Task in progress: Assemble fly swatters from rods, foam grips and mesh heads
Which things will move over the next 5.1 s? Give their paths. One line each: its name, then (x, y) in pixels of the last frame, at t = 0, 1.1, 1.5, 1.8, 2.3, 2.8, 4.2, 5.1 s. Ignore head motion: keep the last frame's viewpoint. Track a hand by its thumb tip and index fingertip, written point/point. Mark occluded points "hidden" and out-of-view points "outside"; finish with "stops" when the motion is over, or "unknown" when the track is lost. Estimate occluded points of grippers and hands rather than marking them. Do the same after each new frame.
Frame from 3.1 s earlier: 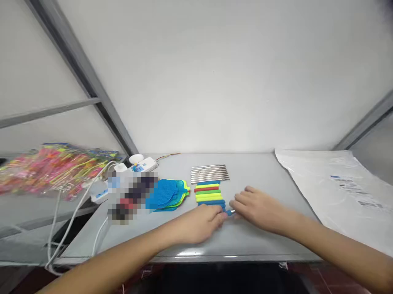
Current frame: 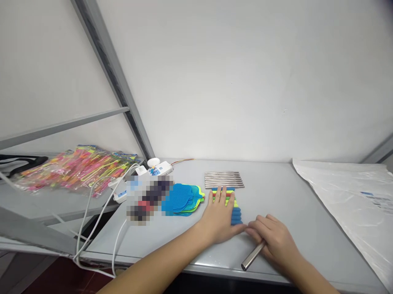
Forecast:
telescopic metal rod: (254, 255) (252, 194) (252, 194) (258, 192) (257, 204) (227, 179) (222, 170) (222, 170)
blue mesh swatter head: (177, 200) (177, 200) (177, 200) (177, 200) (177, 200) (177, 200) (177, 200) (194, 193)
right hand: (250, 228)/(249, 233) (241, 190)/(237, 185) (241, 189)/(237, 183) (247, 184)/(243, 183) (247, 196)/(247, 208) (240, 184)/(240, 191) (246, 173)/(243, 169) (265, 211)/(262, 195)

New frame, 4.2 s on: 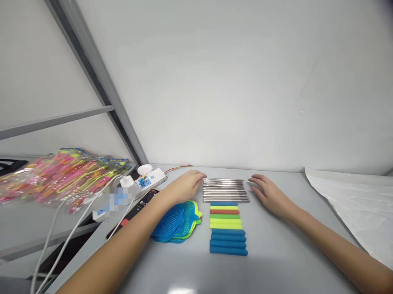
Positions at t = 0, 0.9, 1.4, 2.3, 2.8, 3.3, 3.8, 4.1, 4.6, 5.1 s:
blue foam grip: (228, 251) (228, 251) (228, 251) (228, 251) (228, 251) (228, 251) (227, 256) (226, 261) (222, 274) (234, 277)
telescopic metal rod: (223, 179) (223, 179) (223, 179) (223, 179) (223, 179) (223, 179) (222, 180) (229, 172) (287, 223) (313, 260)
blue mesh swatter head: (168, 224) (190, 212) (176, 207) stops
left hand: (203, 179)/(208, 180) (200, 225)/(201, 199) (202, 263)/(210, 248) (210, 279)/(216, 282) (206, 268)/(216, 262) (208, 262)/(216, 257) (207, 265)/(213, 261) (206, 262)/(212, 262) (211, 260)/(214, 255) (243, 288)/(248, 287)
right hand: (253, 187)/(248, 180) (276, 237)/(272, 214) (320, 261)/(298, 237) (326, 279)/(291, 246) (297, 254)/(276, 234) (236, 177)/(231, 177) (224, 177)/(226, 181) (235, 171)/(235, 175) (288, 225)/(275, 215) (311, 276)/(291, 251)

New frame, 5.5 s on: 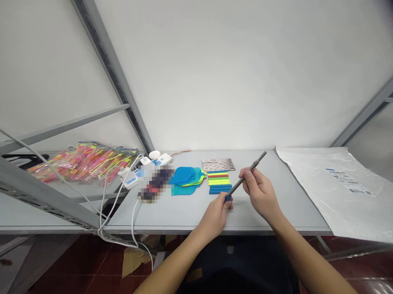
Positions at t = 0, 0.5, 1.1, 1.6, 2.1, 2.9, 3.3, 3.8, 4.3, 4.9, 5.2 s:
blue foam grip: (227, 200) (227, 198) (223, 199) (212, 199) (207, 199) (192, 203) (182, 195) (180, 199) (191, 200) (219, 188) (220, 188)
telescopic metal rod: (247, 174) (232, 179) (244, 182) (232, 185) (223, 185) (200, 182) (184, 182) (179, 183) (195, 173) (230, 167) (232, 169)
blue mesh swatter head: (184, 176) (184, 176) (184, 176) (184, 176) (184, 176) (184, 176) (184, 176) (181, 180) (204, 150) (247, 155) (249, 156)
left hand: (230, 201)/(234, 203) (230, 200)/(232, 204) (215, 188)/(224, 199) (196, 181)/(211, 192) (194, 179)/(207, 190) (184, 187)/(191, 193) (184, 189)/(186, 196) (181, 190)/(184, 195) (195, 176)/(193, 196) (231, 167)/(235, 175) (231, 171)/(236, 179)
right hand: (247, 171)/(241, 179) (228, 183)/(227, 185) (249, 161)/(247, 174) (238, 167)/(233, 179) (224, 167)/(221, 181) (195, 164)/(195, 178) (177, 163)/(171, 168) (184, 187)/(180, 179) (209, 151)/(209, 152) (247, 155)/(248, 159) (248, 158)/(252, 165)

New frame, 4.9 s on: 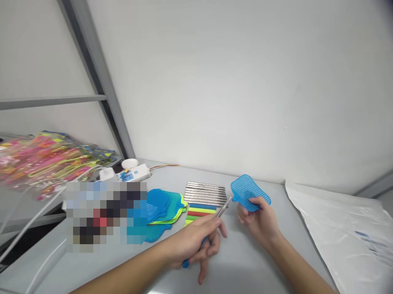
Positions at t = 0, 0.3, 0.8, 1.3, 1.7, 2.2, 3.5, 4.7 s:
blue foam grip: (196, 250) (198, 246) (197, 256) (196, 259) (194, 257) (190, 258) (183, 271) (173, 259)
telescopic metal rod: (221, 212) (223, 215) (227, 222) (227, 226) (224, 224) (222, 225) (234, 223) (244, 216)
blue mesh swatter head: (250, 193) (251, 196) (257, 198) (256, 200) (253, 198) (250, 201) (278, 185) (313, 175)
left hand: (221, 217)/(226, 233) (221, 223)/(227, 240) (223, 231)/(228, 250) (224, 233)/(229, 257) (222, 225)/(225, 249) (220, 225)/(220, 247) (224, 230)/(220, 249) (221, 228)/(212, 245)
right hand: (249, 197)/(250, 204) (250, 200)/(256, 216) (255, 204)/(263, 219) (254, 207)/(264, 224) (245, 205)/(253, 224) (240, 208)/(250, 230) (273, 187)/(283, 207) (276, 184)/(274, 202)

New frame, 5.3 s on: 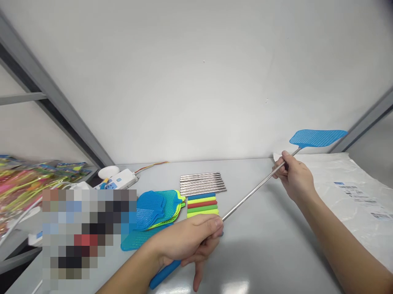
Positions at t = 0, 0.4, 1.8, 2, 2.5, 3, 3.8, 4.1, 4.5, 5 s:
blue foam grip: (168, 270) (165, 271) (155, 260) hidden hidden hidden (205, 218) (214, 215) (199, 201) (202, 210)
telescopic metal rod: (252, 193) (257, 187) (280, 174) (283, 171) (283, 170) (277, 183) (264, 192) (273, 189) (280, 176) (279, 192)
blue mesh swatter head: (317, 138) (320, 136) (346, 116) (351, 111) (362, 114) hidden hidden hidden hidden (343, 176)
left hand: (226, 220)/(214, 240) (225, 221)/(214, 241) (219, 221)/(205, 241) (216, 219)/(206, 237) (215, 211)/(217, 221) (218, 216)/(213, 221) (198, 205)/(208, 213) (213, 206)/(215, 212) (198, 192)/(198, 198) (201, 199)/(204, 201)
right hand: (284, 152)/(283, 169) (243, 182)/(250, 206) (260, 172)/(267, 194) (269, 164)/(276, 185) (253, 175)/(254, 191) (255, 179)/(265, 198) (248, 189)/(236, 205) (247, 191)/(227, 194) (272, 167)/(259, 173) (243, 186)/(223, 190)

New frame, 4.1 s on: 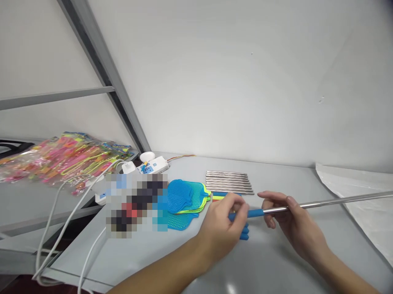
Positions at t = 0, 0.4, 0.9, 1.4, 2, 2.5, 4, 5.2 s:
blue foam grip: (246, 214) (230, 196) (235, 206) (222, 190) (243, 213) (226, 189) (254, 208) (287, 229)
telescopic metal rod: (327, 203) (336, 189) (332, 207) (307, 191) (301, 210) (280, 190) (278, 190) (286, 208)
blue mesh swatter head: hidden hidden outside outside outside (367, 190) (315, 169) (288, 180)
left hand: (245, 204)/(245, 211) (230, 188)/(229, 193) (234, 195)/(235, 198) (220, 180)/(218, 184) (246, 204)/(248, 209) (219, 179)/(217, 184) (253, 216)/(254, 204) (234, 231)/(224, 229)
right hand: (287, 198)/(260, 196) (321, 176)/(302, 181) (279, 191)/(254, 191) (324, 175)/(301, 177) (279, 194)/(252, 197) (314, 174)/(292, 173) (312, 168)/(314, 174) (249, 175)/(247, 177)

